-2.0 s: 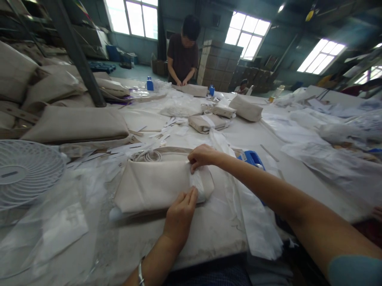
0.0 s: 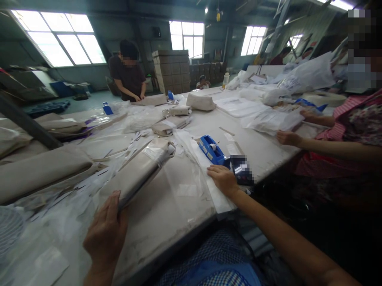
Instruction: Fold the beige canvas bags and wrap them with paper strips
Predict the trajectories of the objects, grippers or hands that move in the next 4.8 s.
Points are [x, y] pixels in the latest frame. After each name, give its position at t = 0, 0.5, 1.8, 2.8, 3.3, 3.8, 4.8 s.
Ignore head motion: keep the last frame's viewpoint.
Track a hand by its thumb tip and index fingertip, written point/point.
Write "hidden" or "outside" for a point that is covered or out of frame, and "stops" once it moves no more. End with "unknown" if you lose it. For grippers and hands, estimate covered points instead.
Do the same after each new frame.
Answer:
beige canvas bag: [138, 169] [139, 166] [125, 168] [115, 162] [113, 158] [143, 175] [141, 190]
left hand: [122, 208]/[116, 190] [120, 205]/[113, 188] [110, 206]/[99, 193] [94, 202]/[77, 191] [90, 201]/[72, 190] [125, 209]/[130, 194] [131, 215]/[140, 203]
right hand: [210, 174]/[205, 173] [202, 173]/[198, 173] [140, 221]/[134, 209] [115, 230]/[119, 204] [124, 218]/[128, 196] [146, 207]/[138, 206] unknown

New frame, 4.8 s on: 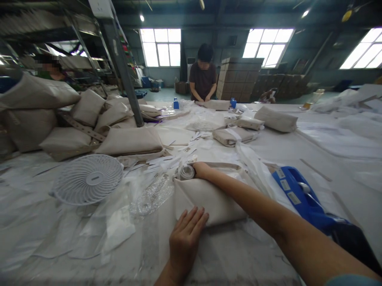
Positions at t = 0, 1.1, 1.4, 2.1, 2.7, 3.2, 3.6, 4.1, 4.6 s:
beige canvas bag: [210, 200] [224, 204] [225, 204] [219, 204] [226, 207] [228, 207] [229, 205] [227, 204] [226, 207]
white paper strip: hidden [205, 211] [201, 212] [207, 240] [207, 228] [206, 236] [208, 236] [205, 226] [205, 234]
left hand: [197, 223]/[208, 215] [201, 235]/[204, 224] [197, 235]/[205, 221] [190, 237]/[208, 221] [194, 238]/[210, 223] [191, 239]/[209, 222] [192, 237]/[209, 221] [197, 235]/[210, 223] [195, 237]/[210, 224]

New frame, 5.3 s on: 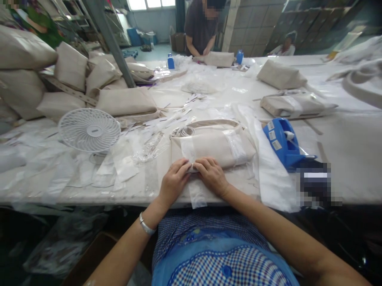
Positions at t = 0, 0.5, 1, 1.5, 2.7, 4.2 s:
right hand: [197, 170]/[192, 166] [202, 203]/[195, 201] [200, 203]/[195, 201] [190, 157]/[187, 157] [298, 140]/[293, 147] [221, 168]/[218, 169]

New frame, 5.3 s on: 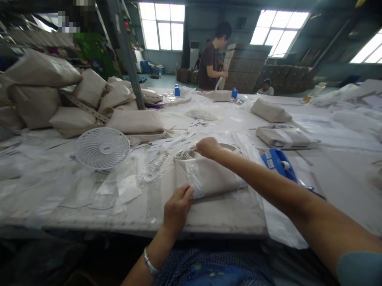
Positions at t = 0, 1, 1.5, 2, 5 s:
beige canvas bag: [210, 173] [200, 170] [224, 185] [229, 193] [323, 128]
left hand: [188, 197]/[194, 188] [199, 190]/[198, 174] [214, 194]/[208, 172] [252, 199]/[235, 174] [174, 129]/[166, 135]
right hand: [193, 154]/[200, 152] [225, 181]/[215, 181] [234, 219]/[228, 205] [235, 231]/[228, 213] unknown

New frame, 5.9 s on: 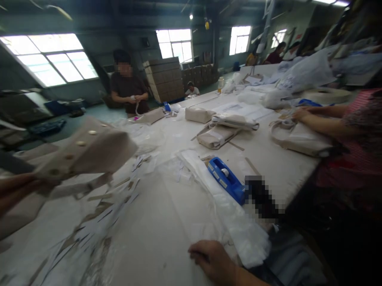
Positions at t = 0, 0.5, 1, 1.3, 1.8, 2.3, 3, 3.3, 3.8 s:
beige canvas bag: [105, 234] [154, 230] [142, 257] [144, 258] [143, 248] [144, 245] [141, 251] [143, 250] [140, 252]
right hand: [192, 257]/[188, 253] [193, 267]/[191, 227] [184, 231]/[178, 214] [174, 267]/[150, 236] [172, 241]/[156, 242] [179, 235]/[159, 241] [191, 230]/[176, 234] [191, 225]/[181, 229] [155, 253]/[139, 245]

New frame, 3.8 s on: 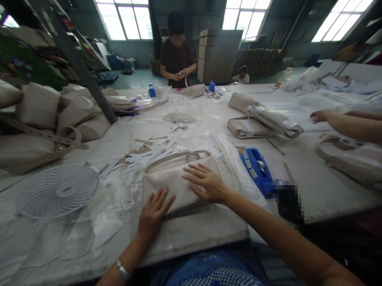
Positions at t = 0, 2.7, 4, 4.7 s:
beige canvas bag: [181, 183] [193, 179] [183, 183] [181, 185]
gray insert sheet: hidden [301, 259] [206, 202] hidden
left hand: [160, 205]/[174, 196] [192, 203]/[193, 185] [181, 202]/[189, 183] [180, 202]/[191, 188]
right hand: [192, 189]/[182, 178] [279, 249]/[274, 250] [226, 198]/[221, 190] [210, 202]/[203, 203]

